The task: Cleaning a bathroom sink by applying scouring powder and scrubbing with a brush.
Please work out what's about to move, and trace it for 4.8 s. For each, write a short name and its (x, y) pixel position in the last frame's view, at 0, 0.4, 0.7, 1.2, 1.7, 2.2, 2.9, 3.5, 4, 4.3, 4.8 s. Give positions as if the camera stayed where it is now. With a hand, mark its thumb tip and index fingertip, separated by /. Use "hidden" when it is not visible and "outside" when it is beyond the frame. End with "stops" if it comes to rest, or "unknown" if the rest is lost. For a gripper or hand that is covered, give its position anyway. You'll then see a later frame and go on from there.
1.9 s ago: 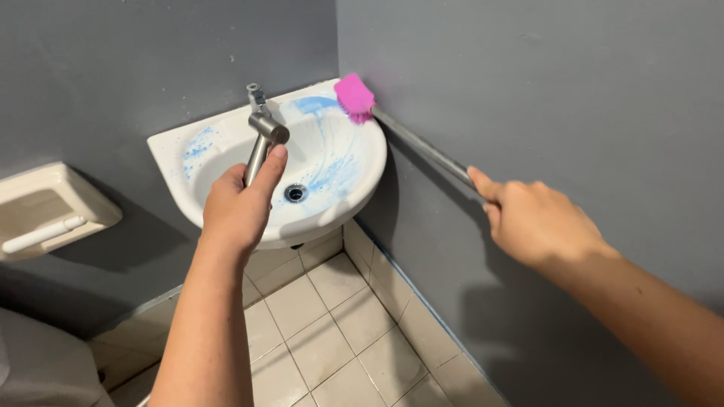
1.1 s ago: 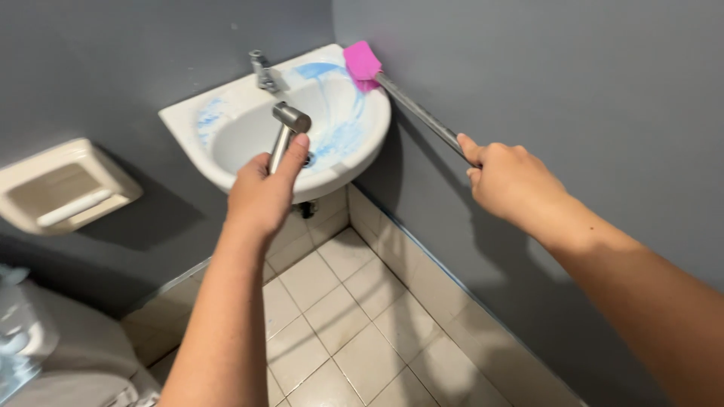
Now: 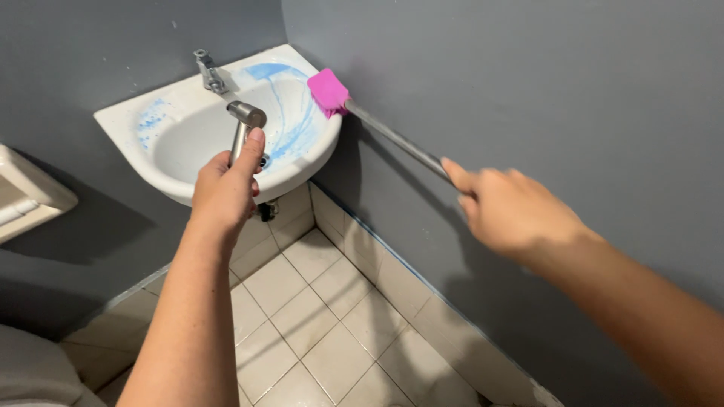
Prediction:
pink long-handled scrub brush: (394, 138) (388, 117) (367, 133) (275, 115) (301, 108) (284, 146) (240, 134) (243, 129) (217, 130) (223, 136) (266, 134)
metal bidet sprayer with hose: (241, 137) (236, 147) (181, 153) (153, 131) (168, 122) (149, 135) (135, 128) (104, 119) (116, 134) (117, 135) (102, 134)
left hand: (261, 132)/(259, 174) (250, 143)/(256, 183) (198, 142)/(210, 187) (161, 119)/(182, 169) (177, 114)/(193, 161) (130, 107)/(166, 153) (111, 91)/(149, 140) (79, 73)/(122, 127) (86, 94)/(130, 143) (88, 97)/(133, 145) (74, 97)/(119, 145)
right hand: (470, 196)/(446, 161) (473, 160)/(443, 129) (465, 169)/(440, 142) (325, 156)/(319, 133) (356, 160)/(349, 135) (379, 189)/(370, 175) (329, 170)/(308, 153) (325, 180)/(308, 163) (299, 178)/(278, 151) (309, 173)/(285, 156) (349, 173)/(328, 161)

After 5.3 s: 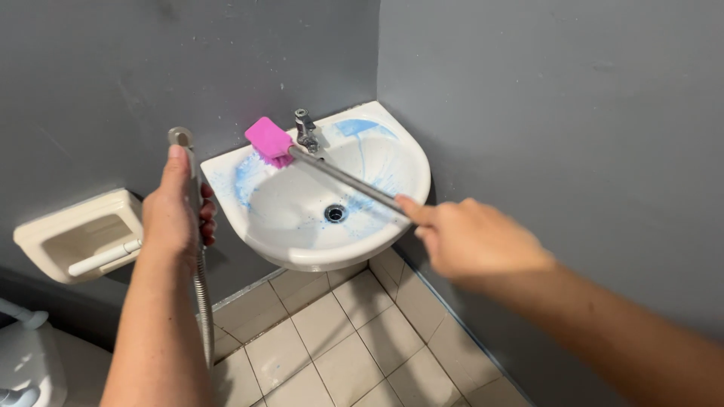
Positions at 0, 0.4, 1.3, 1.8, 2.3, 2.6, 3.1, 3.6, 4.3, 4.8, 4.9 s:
pink long-handled scrub brush: (346, 179) (327, 193) (296, 204) (312, 211) (327, 186) (316, 221) (477, 177) (422, 177) (439, 137) (451, 149) (439, 141)
metal bidet sprayer with hose: (193, 181) (192, 183) (171, 193) (171, 197) (189, 197) (196, 195) (250, 188) (283, 177) (279, 170) (282, 170) (285, 170)
left hand: (170, 147)/(204, 194) (174, 150)/(206, 199) (146, 163)/(183, 212) (149, 168)/(184, 217) (169, 170)/(199, 219) (178, 168)/(207, 217) (241, 165)/(257, 212) (276, 154)/(286, 201) (275, 148)/(283, 198) (275, 149)/(282, 199) (281, 150)/(287, 200)
right hand: (430, 238)/(401, 208) (401, 254)/(381, 222) (396, 254)/(367, 217) (430, 272)/(373, 225) (419, 268)/(379, 218) (418, 289)/(394, 248) (571, 248)/(550, 210) (485, 227)/(468, 196) (511, 183)/(483, 152) (527, 191)/(496, 162) (510, 186)/(485, 157)

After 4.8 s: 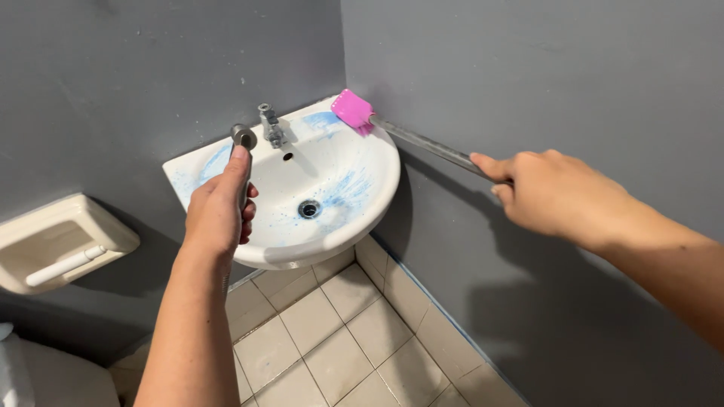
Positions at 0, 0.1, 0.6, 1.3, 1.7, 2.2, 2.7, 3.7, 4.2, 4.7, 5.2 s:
pink long-handled scrub brush: (421, 141) (408, 134) (373, 120) (383, 124) (372, 124) (389, 134) (348, 155) (328, 172) (374, 179) (416, 178) (396, 161)
metal bidet sprayer with hose: (248, 167) (252, 168) (266, 179) (252, 171) (236, 173) (222, 179) (200, 197) (199, 206) (184, 216) stops
left hand: (239, 146)/(251, 197) (246, 147)/(256, 198) (255, 158)/(268, 207) (238, 151)/(253, 202) (225, 175)/(240, 221) (221, 183)/(240, 229) (200, 196)/(223, 243) (182, 199)/(210, 247) (172, 207)/(200, 257) stops
right hand: (495, 181)/(466, 153) (479, 177)/(455, 149) (440, 147)/(425, 127) (438, 154)/(428, 135) (420, 157)/(414, 137) (440, 172)/(431, 147) (402, 195)/(389, 171) (387, 210)/(372, 189) (455, 214)/(438, 197) (491, 208)/(471, 189) (480, 192)/(458, 173)

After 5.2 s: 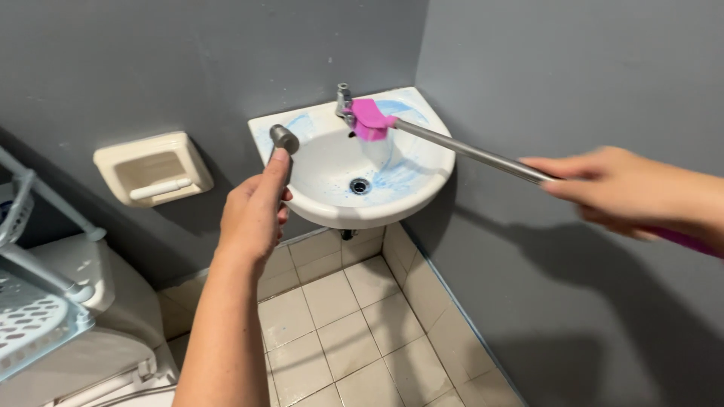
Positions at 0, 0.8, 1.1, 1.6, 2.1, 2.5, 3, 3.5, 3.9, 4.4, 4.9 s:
pink long-handled scrub brush: (466, 150) (387, 173) (364, 150) (393, 179) (381, 206) (405, 184) (362, 206) (362, 218) (401, 207) (421, 178) (433, 165)
metal bidet sprayer with hose: (286, 162) (279, 164) (272, 171) (269, 173) (266, 169) (276, 172) (290, 174) (299, 172) (287, 176) (300, 187) (316, 181)
left hand: (282, 151)/(289, 198) (274, 152)/(281, 202) (264, 156)/(272, 207) (261, 161)/(268, 211) (259, 159)/(266, 210) (265, 159)/(272, 210) (277, 160)/(281, 209) (292, 158)/(294, 208) (283, 163)/(285, 210) (296, 175)/(297, 223) (313, 177)/(312, 225)
right hand: (543, 190)/(522, 171) (488, 225)/(451, 195) (428, 205)/(401, 173) (441, 230)/(431, 201) (441, 265)/(429, 232) (413, 221)/(407, 220) (370, 239)/(363, 235) (376, 253)/(372, 240) (441, 235)/(429, 220) (480, 184)/(459, 177) (497, 150)/(474, 155)

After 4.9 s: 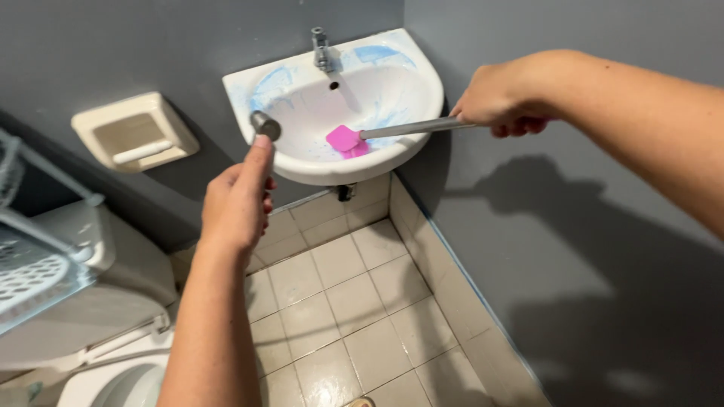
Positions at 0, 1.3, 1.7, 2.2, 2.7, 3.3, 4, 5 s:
pink long-handled scrub brush: (409, 128) (449, 115) (464, 84) (472, 79) (505, 122) (499, 141) (513, 132) (433, 175)
metal bidet sprayer with hose: (269, 147) (292, 155) (297, 157) (293, 147) (289, 141) (309, 133) (311, 132) (283, 133)
left hand: (262, 142)/(270, 193) (288, 145)/(297, 199) (293, 144)/(300, 198) (296, 146)/(302, 197) (292, 141)/(299, 191) (316, 134)/(318, 183) (317, 133)/(317, 181) (275, 110)/(287, 166)
right hand: (478, 109)/(457, 116) (504, 85)/(511, 99) (530, 28)/(543, 37) (542, 29)/(564, 42) (625, 123)/(584, 118) (625, 148)/(592, 140) (621, 156)/(589, 144) (514, 219)/(489, 205)

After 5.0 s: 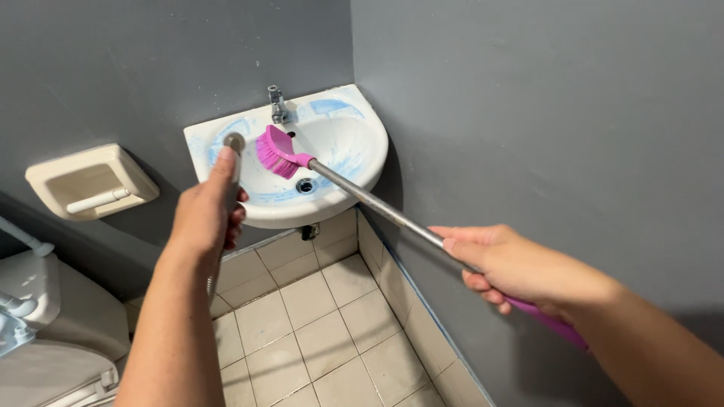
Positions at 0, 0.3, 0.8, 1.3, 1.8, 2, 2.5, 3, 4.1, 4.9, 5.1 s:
pink long-handled scrub brush: (377, 203) (384, 192) (378, 215) (400, 184) (392, 107) (369, 115) (378, 118) (406, 137) (395, 141) (419, 112) (401, 135)
metal bidet sprayer with hose: (235, 171) (248, 180) (239, 172) (230, 176) (226, 183) (232, 181) (238, 179) (243, 181) (254, 168) (255, 163) (272, 159)
left hand: (226, 150)/(241, 200) (235, 157)/(252, 210) (223, 145)/(244, 196) (217, 148)/(240, 204) (209, 162)/(239, 215) (216, 159)/(244, 213) (226, 159)/(249, 211) (229, 161)/(250, 212) (241, 150)/(262, 202) (248, 143)/(266, 195) (252, 140)/(270, 193)
right hand: (447, 240)/(431, 230) (450, 234)/(434, 226) (450, 256)/(433, 254) (455, 229)/(445, 215) (434, 141)/(418, 125) (428, 140)/(413, 126) (433, 155)/(405, 131) (451, 179)/(449, 164) (428, 136)/(446, 139) (472, 102)/(457, 100) (450, 133)/(439, 128)

